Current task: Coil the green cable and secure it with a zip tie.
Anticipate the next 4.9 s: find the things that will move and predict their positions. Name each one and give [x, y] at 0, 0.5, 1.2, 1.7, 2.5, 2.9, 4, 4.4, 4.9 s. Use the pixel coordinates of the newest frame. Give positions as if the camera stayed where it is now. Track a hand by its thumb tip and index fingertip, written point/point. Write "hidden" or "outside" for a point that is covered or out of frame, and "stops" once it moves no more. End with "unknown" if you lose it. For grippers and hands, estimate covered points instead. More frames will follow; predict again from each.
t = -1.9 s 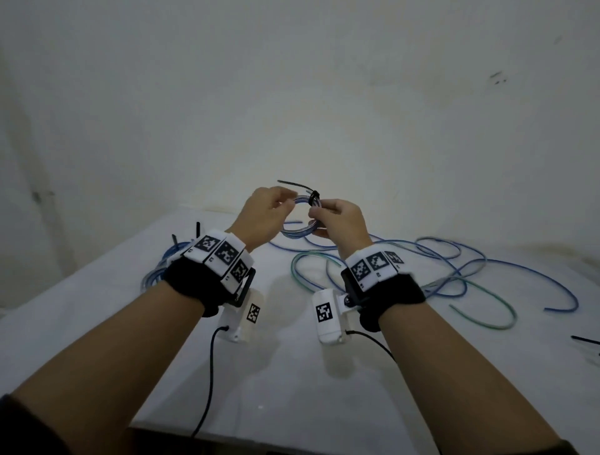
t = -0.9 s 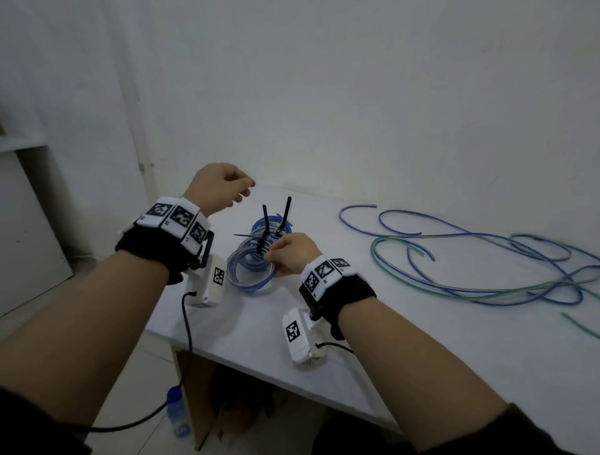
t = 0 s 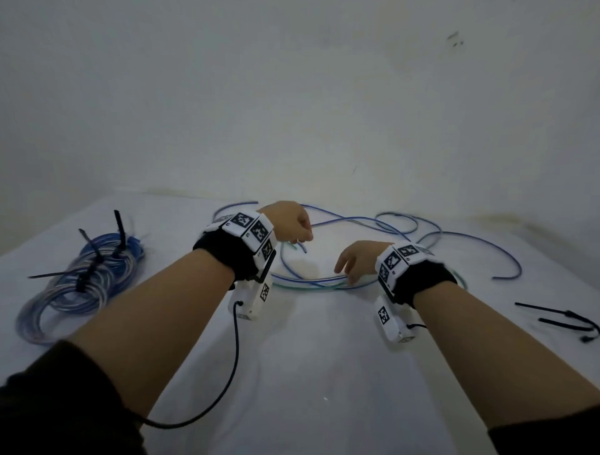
green cable: [342, 286] [336, 247] [343, 170] [355, 160] [339, 154] [339, 147] [335, 202] [324, 162] [319, 158]
left hand: [311, 234]/[307, 237] [314, 259]/[311, 254] [312, 183]/[316, 200] [304, 191]/[313, 207] [294, 162]/[309, 170] [286, 168]/[306, 166] [304, 195]/[307, 218] [274, 152]/[285, 164] [265, 163]/[270, 177]
right hand: [347, 284]/[337, 271] [340, 256]/[337, 257] [358, 174]/[348, 171] [377, 185]/[370, 190] [346, 199]/[341, 195] [353, 197]/[351, 198] [342, 203]/[338, 204] [356, 215]/[354, 216] [362, 206]/[358, 205]

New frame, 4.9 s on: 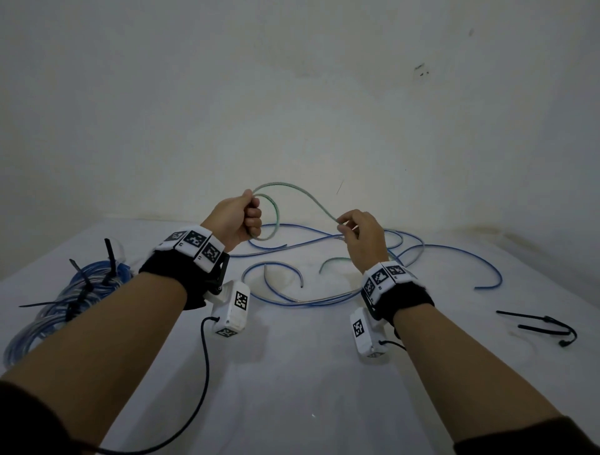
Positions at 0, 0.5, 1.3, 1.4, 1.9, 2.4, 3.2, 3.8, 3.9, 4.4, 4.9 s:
green cable: [291, 187] [267, 177] [281, 208] [290, 223] [290, 242] [261, 233] [220, 202] [195, 195] [192, 194] [210, 217] [218, 248]
left hand: [249, 188]/[254, 202] [216, 170]/[224, 172] [288, 217]/[291, 229] [287, 222]/[290, 237] [296, 226]/[296, 249] [252, 204]/[259, 222] [199, 184]/[210, 191] [172, 176]/[187, 180] [172, 178]/[187, 182] [203, 200]/[212, 208] [216, 220]/[223, 240]
right hand: [343, 225]/[339, 223] [364, 234]/[358, 235] [317, 227]/[312, 230] [321, 222]/[315, 225] [316, 220]/[312, 230] [290, 212]/[283, 221] [266, 222]/[261, 226] [263, 256]/[258, 264] [257, 257]/[257, 255] [231, 260]/[231, 259] [227, 223]/[228, 229]

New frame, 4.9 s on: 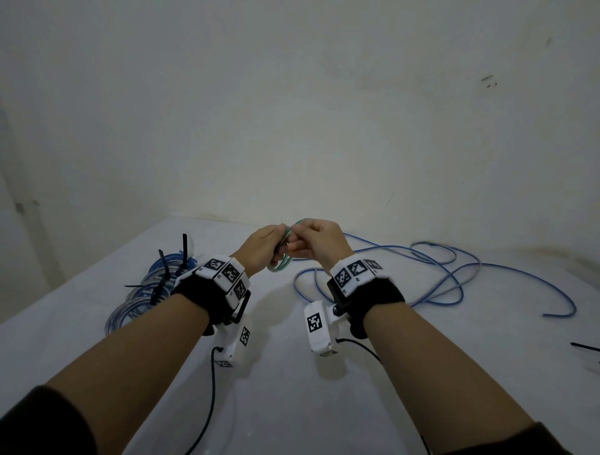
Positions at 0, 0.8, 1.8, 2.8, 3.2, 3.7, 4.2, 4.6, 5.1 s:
green cable: [282, 250] [269, 226] [272, 229] [262, 214] [258, 214] [277, 217] [279, 249] [278, 254] [270, 265]
left hand: [282, 223]/[288, 243] [251, 200]/[265, 211] [260, 202]/[270, 213] [245, 200]/[255, 202] [247, 202]/[261, 201] [268, 210]/[282, 217] [275, 217]/[281, 237] [269, 217]/[273, 235] [267, 225]/[264, 245]
right hand: [292, 227]/[293, 233] [291, 245]/[294, 240] [290, 247]/[293, 220] [282, 254]/[273, 242] [271, 233]/[273, 241] [268, 237]/[268, 246] [285, 224]/[277, 221] [286, 223]/[284, 227] [283, 235]/[274, 243]

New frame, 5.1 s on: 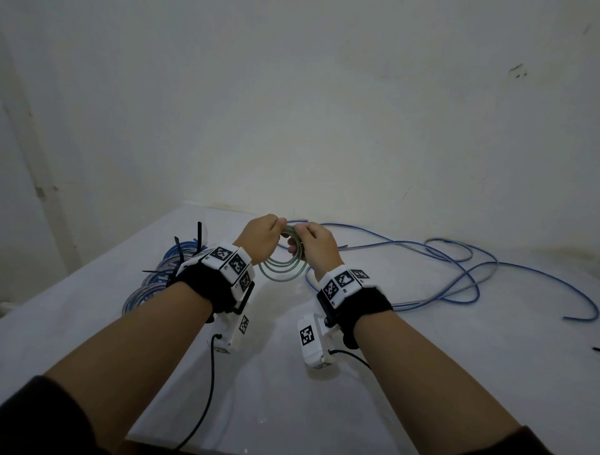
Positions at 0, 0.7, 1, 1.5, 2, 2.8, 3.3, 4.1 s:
green cable: [284, 255] [282, 261] [287, 258] [293, 249] [430, 267] [572, 306] [546, 295] [505, 283]
black zip tie: [596, 349] [596, 349] [596, 349] [596, 349] [596, 349] [596, 349] outside [566, 369]
left hand: [282, 216]/[279, 235] [278, 223]/[282, 247] [285, 225]/[286, 247] [300, 208]/[297, 230] [430, 229]/[437, 246] [560, 267]/[580, 289] [537, 258]/[553, 277] [495, 246]/[510, 266]
right hand: [297, 226]/[288, 234] [287, 239]/[289, 243] [304, 226]/[303, 231] [307, 215]/[306, 226] [440, 230]/[436, 240] outside outside outside

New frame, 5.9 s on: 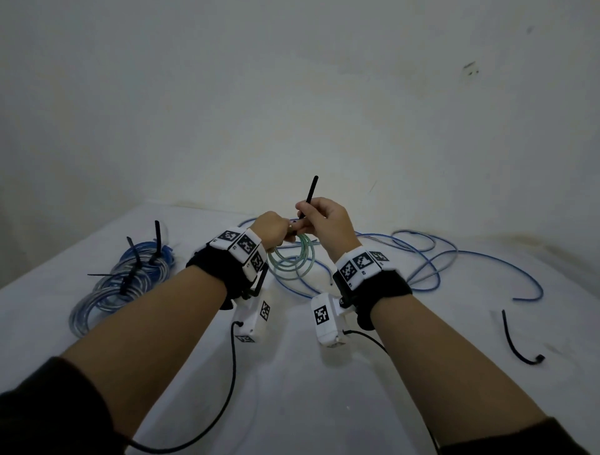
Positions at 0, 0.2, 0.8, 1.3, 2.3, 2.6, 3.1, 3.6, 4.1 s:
green cable: [292, 254] [284, 251] [274, 243] [263, 249] [257, 253] [256, 253] [253, 259] [257, 267] [262, 273]
black zip tie: [307, 200] [307, 200] [300, 203] [287, 214] [265, 230] [267, 232] [266, 242] [268, 243] [274, 249]
left hand: [288, 223]/[295, 233] [283, 218]/[289, 234] [270, 209]/[270, 215] [266, 216]/[261, 220] [258, 213]/[259, 218] [258, 215]/[260, 217] [264, 226]/[266, 228] [268, 232]/[270, 230] [275, 238]/[278, 243]
right hand: [300, 206]/[298, 211] [298, 203]/[296, 210] [287, 204]/[286, 210] [293, 203]/[283, 212] [273, 222]/[268, 230] [271, 222]/[268, 230] [272, 221]/[270, 225] [276, 233]/[275, 233] [292, 243]/[287, 242]

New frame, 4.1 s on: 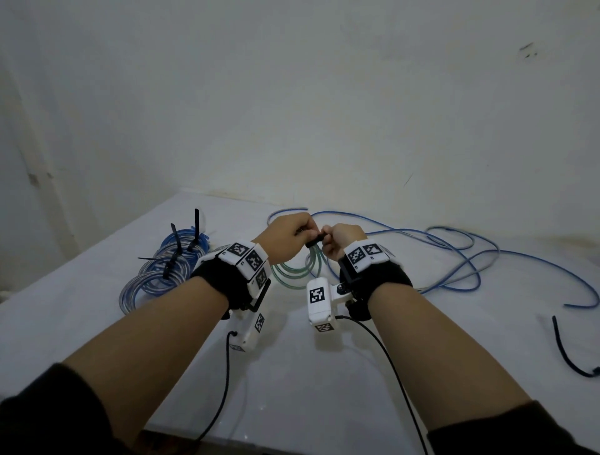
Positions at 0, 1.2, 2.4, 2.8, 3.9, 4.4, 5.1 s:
green cable: [297, 265] [258, 244] [266, 266] [258, 264] [281, 250] [251, 248] [189, 259]
black zip tie: [316, 240] [260, 220] [280, 239] [272, 236] [292, 220] [263, 216] [204, 229]
left hand: [312, 229]/[314, 234] [256, 200]/[252, 212] [274, 227]/[271, 235] [265, 223]/[257, 231] [288, 209]/[286, 230] [242, 200]/[262, 216] [178, 220]/[181, 213]
right hand: [326, 235]/[323, 234] [259, 205]/[259, 212] [272, 232]/[271, 228] [273, 228]/[265, 237] [294, 208]/[290, 217] [238, 200]/[238, 221] [207, 240]/[191, 238]

